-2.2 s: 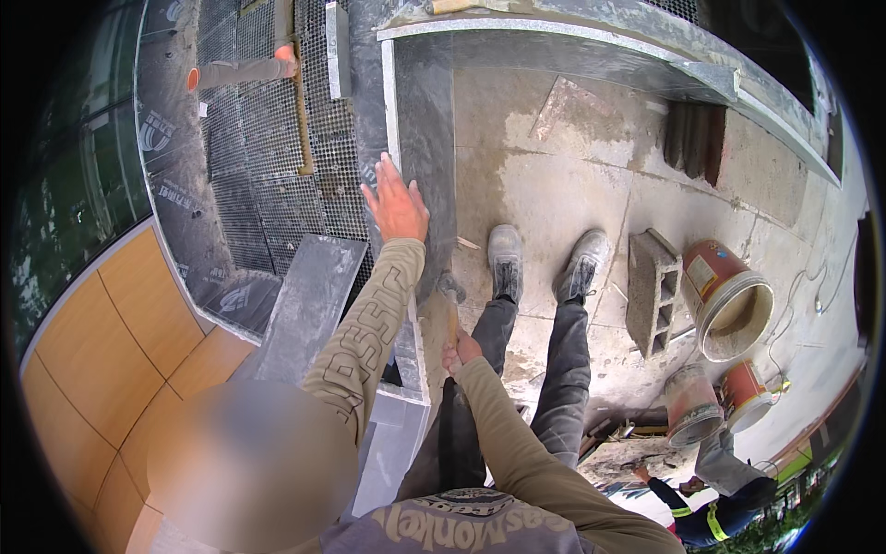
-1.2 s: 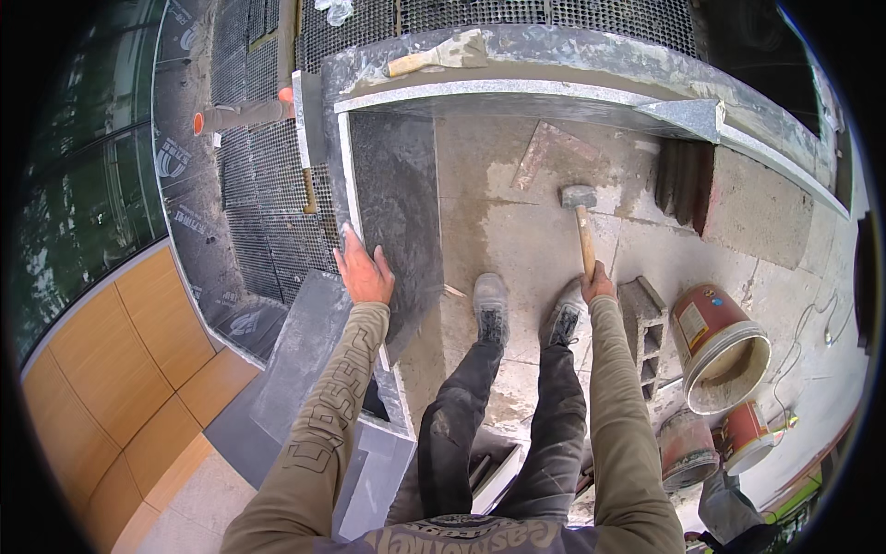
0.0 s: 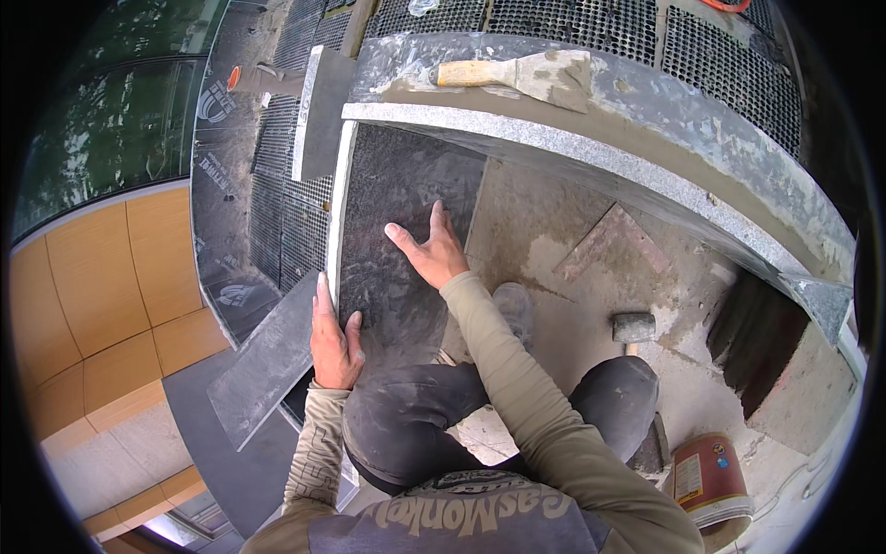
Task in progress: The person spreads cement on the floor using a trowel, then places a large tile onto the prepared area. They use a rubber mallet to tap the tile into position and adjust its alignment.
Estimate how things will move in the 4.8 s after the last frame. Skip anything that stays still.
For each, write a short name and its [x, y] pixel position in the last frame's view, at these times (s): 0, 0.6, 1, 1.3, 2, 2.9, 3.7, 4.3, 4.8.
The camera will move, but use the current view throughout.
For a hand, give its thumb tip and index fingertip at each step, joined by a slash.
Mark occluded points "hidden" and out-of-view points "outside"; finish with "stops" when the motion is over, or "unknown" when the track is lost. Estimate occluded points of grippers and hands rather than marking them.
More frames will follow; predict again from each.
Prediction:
large dark stone tile: [395, 249] [326, 375] [350, 361] [353, 366] [353, 378] [349, 376] [350, 376] [348, 387] [354, 386]
small wooden wedge: [446, 357] [446, 357] [455, 348] [452, 343] hidden [450, 349] [445, 338] [450, 330] [455, 324]
left hand: [356, 317]/[321, 277] [357, 434]/[360, 429] [470, 355]/[462, 354] [464, 344]/[455, 343] [473, 338]/[457, 335] [466, 346]/[455, 346] [462, 333]/[454, 337] [471, 329]/[467, 327] [477, 319]/[472, 316]
right hand: [390, 230]/[445, 204] [296, 394]/[287, 384] [358, 420]/[344, 419] [357, 417]/[350, 418] [356, 425]/[349, 429] stops

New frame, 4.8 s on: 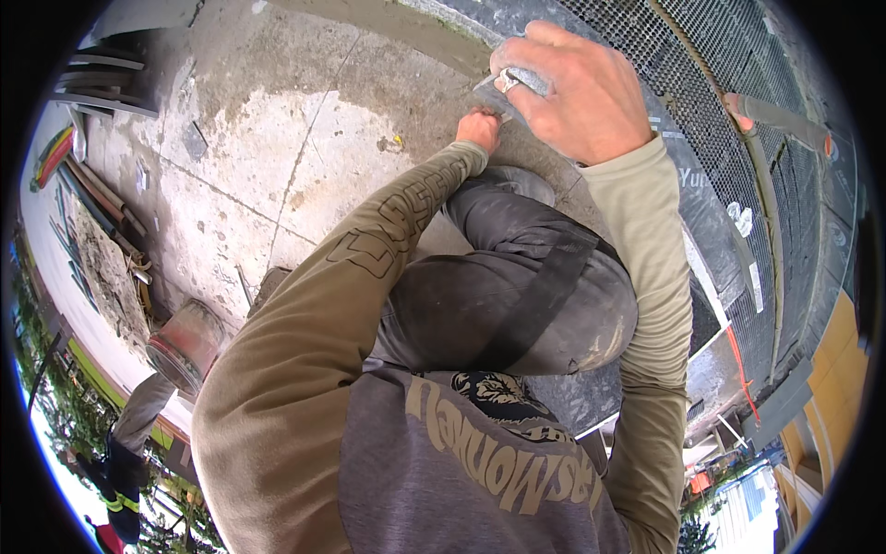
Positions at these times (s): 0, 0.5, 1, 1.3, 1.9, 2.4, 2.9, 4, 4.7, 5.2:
large dark stone tile: [623, 201] [710, 276] [671, 280] [669, 272] [644, 207] [653, 245] [663, 256] [710, 325] [702, 309] [711, 312]
rusty L-shaped metal square: hidden hidden [571, 321] [571, 321] [571, 321] [557, 290] [564, 280] [636, 238] stops
left hand: [493, 132]/[496, 123] [401, 64]/[396, 50] outside outside outside [612, 29]/[592, 7] [604, 31]/[634, 32] [661, 223]/[704, 219] [659, 213]/[692, 202] [657, 216]/[693, 207]
right hand: [514, 85]/[503, 64] [731, 174]/[723, 176] [715, 259]/[695, 262] [718, 258]/[697, 256] [635, 200]/[624, 185] [555, 257]/[538, 266] [569, 272]/[558, 261] [620, 214]/[614, 219] [621, 213]/[619, 216] [623, 218]/[622, 221]

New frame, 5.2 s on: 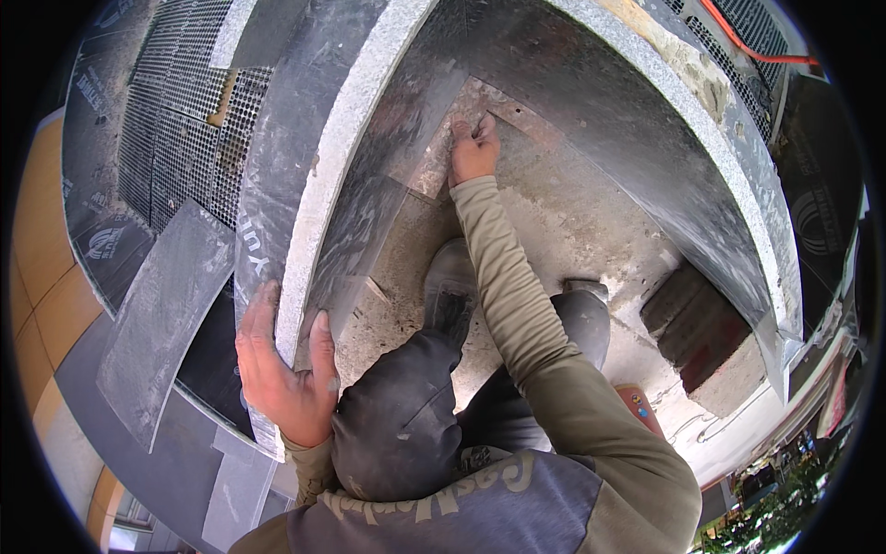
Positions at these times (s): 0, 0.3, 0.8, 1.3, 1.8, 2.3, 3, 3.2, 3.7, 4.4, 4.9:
large dark stone tile: [367, 180] [369, 164] [363, 169] [364, 178] [356, 167] [361, 162] [367, 169] [374, 167] [367, 164] [352, 239] [367, 256]
rusty L-shaped metal square: [475, 100] [479, 100] [486, 98] [494, 110] [525, 28] [493, 15] [481, 16] [466, 40] [496, 52] [585, 201] [648, 260]
left hand: [317, 319]/[269, 289] [314, 321]/[267, 291] [309, 322]/[265, 294] [317, 323]/[271, 291] [292, 345]/[272, 284] [290, 347]/[274, 287] [287, 348]/[276, 287] [271, 342]/[272, 280] [280, 339]/[271, 281] [303, 318]/[251, 291] [317, 299]/[257, 266]
right hand: [457, 117]/[467, 109] [456, 116]/[464, 112] [454, 117]/[461, 114] [456, 137]/[462, 153] [454, 98]/[464, 145] [456, 88]/[445, 106] [456, 86]/[450, 104] [467, 76]/[457, 92] [461, 71]/[451, 98] [569, 185]/[561, 184] [596, 301]/[606, 294]

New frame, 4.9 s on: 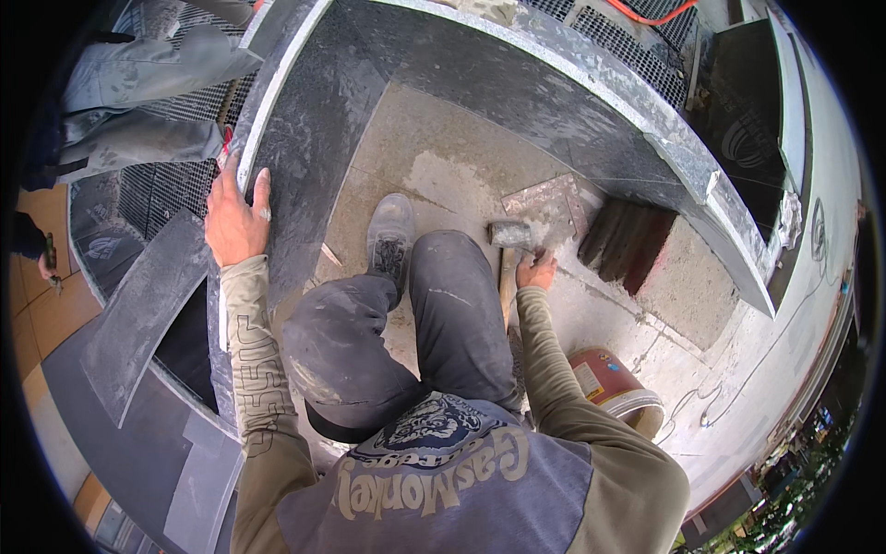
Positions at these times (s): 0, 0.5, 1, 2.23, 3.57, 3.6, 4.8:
large dark stone tile: [305, 159] [286, 179] stops
small gray cut tile: [267, 22] [267, 22] [267, 22] [267, 22] [271, 0] outside outside
left hand: [268, 169]/[238, 150] [168, 173]/[167, 149] [244, 195]/[247, 170] [316, 413]/[313, 402] [336, 531]/[349, 524] [343, 533]/[355, 525] [260, 512]/[278, 504]
right hand: [532, 254]/[542, 247] [484, 172]/[482, 169] outside [477, 368]/[476, 353] outside/[332, 14] [297, 0]/[328, 16] outside

